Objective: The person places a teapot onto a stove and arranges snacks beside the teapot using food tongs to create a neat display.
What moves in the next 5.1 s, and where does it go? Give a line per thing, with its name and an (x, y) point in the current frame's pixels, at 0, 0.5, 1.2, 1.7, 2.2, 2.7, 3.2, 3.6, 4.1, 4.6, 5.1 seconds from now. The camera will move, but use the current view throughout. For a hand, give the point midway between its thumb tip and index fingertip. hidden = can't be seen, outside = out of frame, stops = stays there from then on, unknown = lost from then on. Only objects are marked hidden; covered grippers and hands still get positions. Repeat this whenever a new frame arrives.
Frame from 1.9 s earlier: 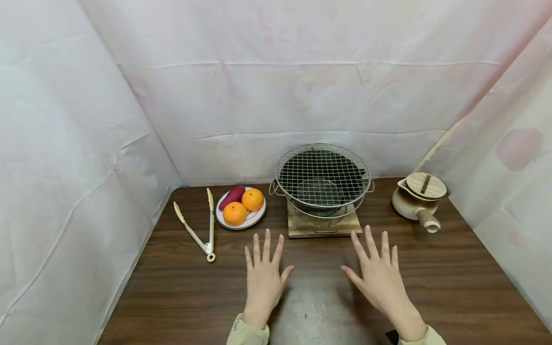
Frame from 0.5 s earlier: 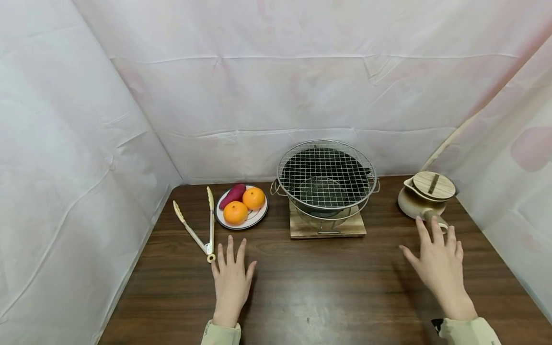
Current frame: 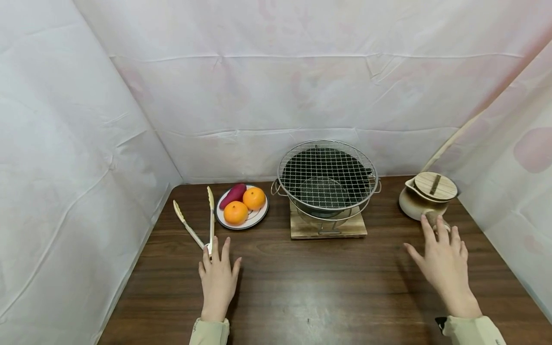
left hand: (232, 250) (232, 252) (247, 251) (265, 244) (280, 237) (289, 232) (294, 231) stops
right hand: (416, 230) (420, 228) (423, 221) (424, 221) (423, 220) (424, 220) (427, 222) (429, 222) (430, 221) (436, 221) (435, 224)

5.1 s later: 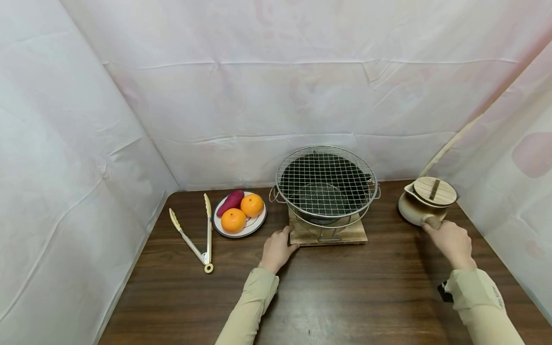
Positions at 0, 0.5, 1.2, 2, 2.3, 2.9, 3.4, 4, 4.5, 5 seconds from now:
ceramic teapot with wooden lid: (427, 202) (427, 202) (427, 196) (427, 179) (426, 172) (417, 159) (402, 153) (384, 149) (370, 148) (359, 149)
right hand: (436, 229) (437, 228) (440, 220) (446, 205) (444, 194) (440, 185) (424, 175) (404, 168) (389, 165) (378, 167)

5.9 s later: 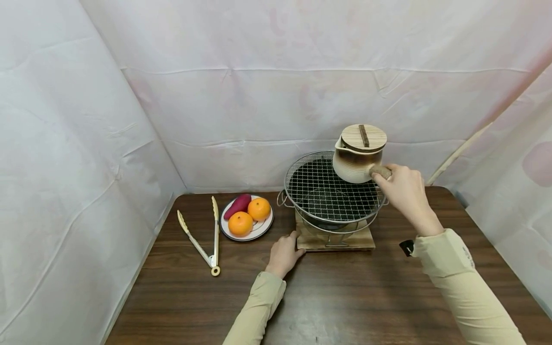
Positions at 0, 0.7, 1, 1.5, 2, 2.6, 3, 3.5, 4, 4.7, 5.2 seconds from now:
right hand: (376, 172) (374, 177) (375, 177) (374, 177) (374, 171) (376, 170) (382, 173) (396, 186) (393, 206) (384, 223) (375, 235)

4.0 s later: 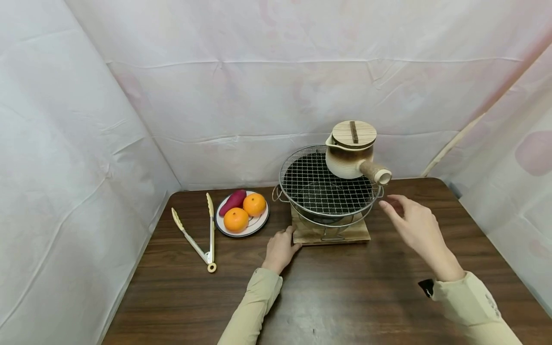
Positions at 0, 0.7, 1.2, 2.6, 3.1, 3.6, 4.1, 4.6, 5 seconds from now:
left hand: (298, 237) (298, 237) (298, 237) (298, 237) (297, 237) (289, 236) (260, 231) (242, 233) (223, 238)
right hand: (388, 199) (379, 217) (370, 228) (361, 232) stops

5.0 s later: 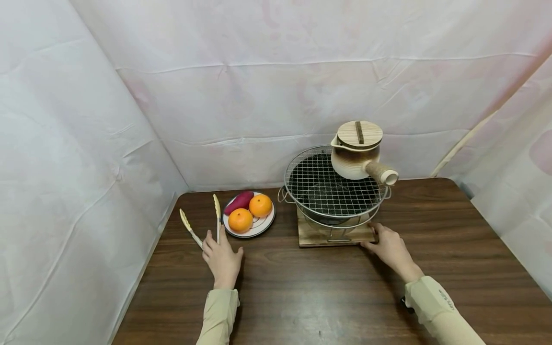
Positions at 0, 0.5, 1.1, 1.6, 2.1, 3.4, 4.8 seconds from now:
left hand: (229, 239) (220, 242) (212, 244) (216, 242) (212, 244) (202, 232) (203, 227)

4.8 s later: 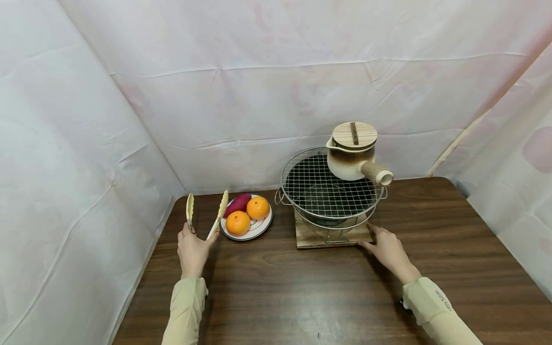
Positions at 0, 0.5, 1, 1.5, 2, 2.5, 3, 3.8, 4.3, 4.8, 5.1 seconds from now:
cream food tongs: (203, 228) (215, 230) (221, 234) (225, 237) (227, 240) (227, 241) (227, 242) (228, 244) (227, 242) (228, 232) (229, 224)
orange mandarin: (238, 223) (238, 223) (238, 223) (238, 223) (238, 223) (238, 223) (238, 223) (239, 223) (238, 220) (241, 209) (244, 201)
left hand: (200, 230) (209, 233) (216, 239) (219, 243) (221, 246) (222, 247) (222, 249) (223, 250) (221, 248) (222, 237) (225, 229)

